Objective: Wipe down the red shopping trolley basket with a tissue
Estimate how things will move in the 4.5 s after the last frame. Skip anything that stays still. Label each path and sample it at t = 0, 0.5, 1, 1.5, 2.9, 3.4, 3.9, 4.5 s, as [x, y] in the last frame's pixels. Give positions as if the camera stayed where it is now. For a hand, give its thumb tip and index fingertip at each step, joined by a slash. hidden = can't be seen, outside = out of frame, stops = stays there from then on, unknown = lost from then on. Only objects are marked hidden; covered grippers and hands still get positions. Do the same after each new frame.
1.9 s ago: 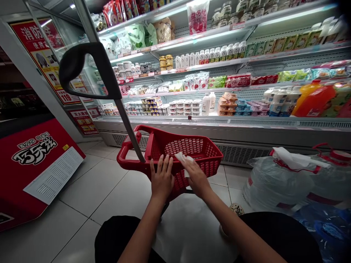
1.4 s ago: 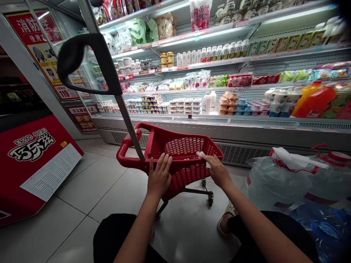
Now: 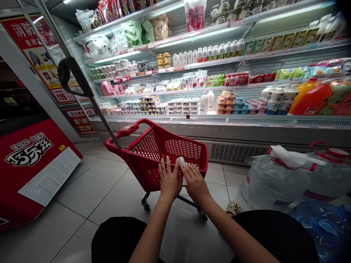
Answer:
red shopping trolley: [162, 153] [164, 153] [167, 153] [172, 154] [183, 156] [182, 156] [183, 155] [179, 153]
white tissue: [182, 164] [190, 171] [191, 174] [185, 182] [214, 172] [197, 180] [200, 181] [209, 172]
left hand: [178, 177]/[177, 159] [178, 179]/[173, 159] [176, 181]/[172, 160] [176, 172]/[166, 159] [181, 191]/[180, 170] [179, 192]/[179, 171] [181, 191]/[181, 171] [179, 188]/[178, 168]
right hand: [190, 181]/[181, 165] [201, 191]/[189, 171] [206, 196]/[192, 176] [205, 202]/[186, 188] [219, 190]/[210, 171] [204, 203]/[189, 186] [208, 208]/[193, 188] [212, 183]/[208, 168]

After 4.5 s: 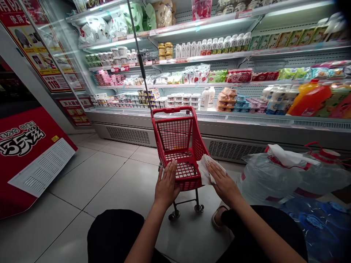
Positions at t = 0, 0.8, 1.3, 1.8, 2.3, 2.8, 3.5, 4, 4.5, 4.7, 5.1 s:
white tissue: [207, 168] [186, 169] [202, 161] [197, 161] [192, 165] [197, 168] [202, 166] [184, 172] [204, 171] [193, 173] [178, 179]
left hand: [177, 183]/[177, 164] [176, 180]/[177, 162] [177, 182]/[178, 163] [176, 184]/[178, 164] [176, 184]/[178, 164] [176, 184]/[178, 165] [177, 183]/[178, 164] [175, 184]/[179, 164] [179, 180]/[176, 162] [165, 173]/[163, 159] [166, 176]/[165, 161]
right hand: [210, 179]/[207, 164] [189, 191]/[179, 172] [206, 172]/[202, 159] [197, 180]/[197, 162] [194, 177]/[188, 164] [201, 178]/[196, 165] [206, 173]/[201, 161] [194, 187]/[183, 176] [205, 177]/[199, 165] [198, 185]/[191, 172] [188, 190]/[173, 183]

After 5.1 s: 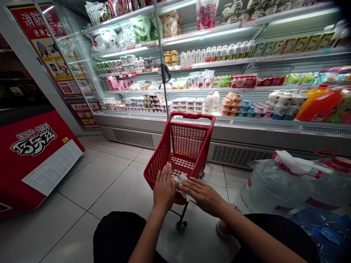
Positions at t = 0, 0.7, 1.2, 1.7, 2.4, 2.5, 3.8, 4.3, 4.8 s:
white tissue: [183, 183] [178, 173] [189, 163] [211, 149] [209, 147] [207, 149] [200, 155] [209, 150] [209, 149]
left hand: [172, 179]/[171, 164] [180, 184]/[175, 168] [175, 181]/[171, 166] [180, 182]/[179, 166] [180, 183]/[177, 167] [179, 184]/[177, 168] [186, 185]/[183, 167] [187, 184]/[183, 167] [188, 183]/[184, 166]
right hand: [193, 194]/[178, 186] [183, 187]/[175, 175] [192, 174]/[187, 162] [215, 160]/[208, 148] [216, 160]/[206, 148] [213, 163]/[202, 153] [203, 170]/[193, 159] [211, 164]/[201, 154] [212, 162]/[202, 151]

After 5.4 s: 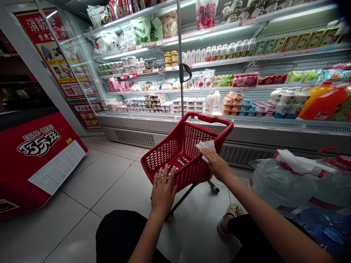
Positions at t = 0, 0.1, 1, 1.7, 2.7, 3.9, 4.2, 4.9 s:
white tissue: [206, 148] [201, 151] [197, 152] [200, 156] [207, 173] [199, 175] [201, 176] [202, 180]
left hand: [174, 183]/[175, 167] [176, 183]/[175, 167] [177, 181]/[177, 167] [178, 179]/[183, 165] [188, 183]/[188, 168] [192, 185]/[190, 169] [190, 186]/[192, 170] [190, 186]/[199, 175]
right hand: [207, 160]/[200, 149] [201, 165]/[194, 153] [197, 164]/[190, 154] [201, 168]/[194, 157] [214, 194]/[208, 177] [208, 195]/[197, 177] [215, 194]/[200, 177] [208, 193]/[198, 176]

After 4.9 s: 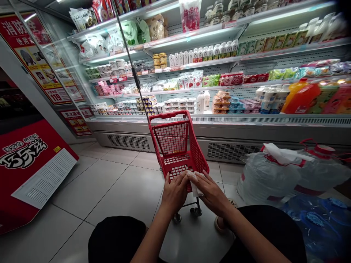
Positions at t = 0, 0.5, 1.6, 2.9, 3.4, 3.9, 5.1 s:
red shopping trolley: [177, 151] [177, 152] [174, 150] [171, 151] [170, 152] [174, 154] [176, 157]
white tissue: [193, 180] [195, 170] [187, 166] [206, 162] [200, 160] [202, 152] [182, 157]
left hand: [182, 187]/[191, 175] [174, 184]/[183, 167] [179, 180]/[179, 167] [183, 175]/[181, 159] [190, 176]/[188, 159] [182, 169]/[181, 156] [167, 171]/[170, 153]
right hand: [199, 191]/[188, 176] [200, 190]/[195, 175] [186, 184]/[182, 170] [206, 177]/[202, 166] [200, 177]/[197, 164] [199, 166]/[197, 155] [185, 172]/[180, 158]

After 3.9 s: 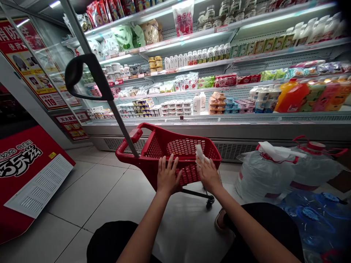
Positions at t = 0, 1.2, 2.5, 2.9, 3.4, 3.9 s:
white tissue: [200, 153] [180, 159] [179, 157] [196, 156] [188, 159] [178, 159]
left hand: [181, 171]/[179, 158] [165, 174]/[167, 155] [174, 173]/[174, 161] [165, 173]/[167, 161] [166, 175]/[165, 157] [174, 175]/[174, 159]
right hand: [197, 167]/[195, 156] [183, 174]/[178, 160] [183, 171]/[175, 159] [197, 169]/[192, 158] [194, 173]/[187, 161] [181, 172]/[174, 160]

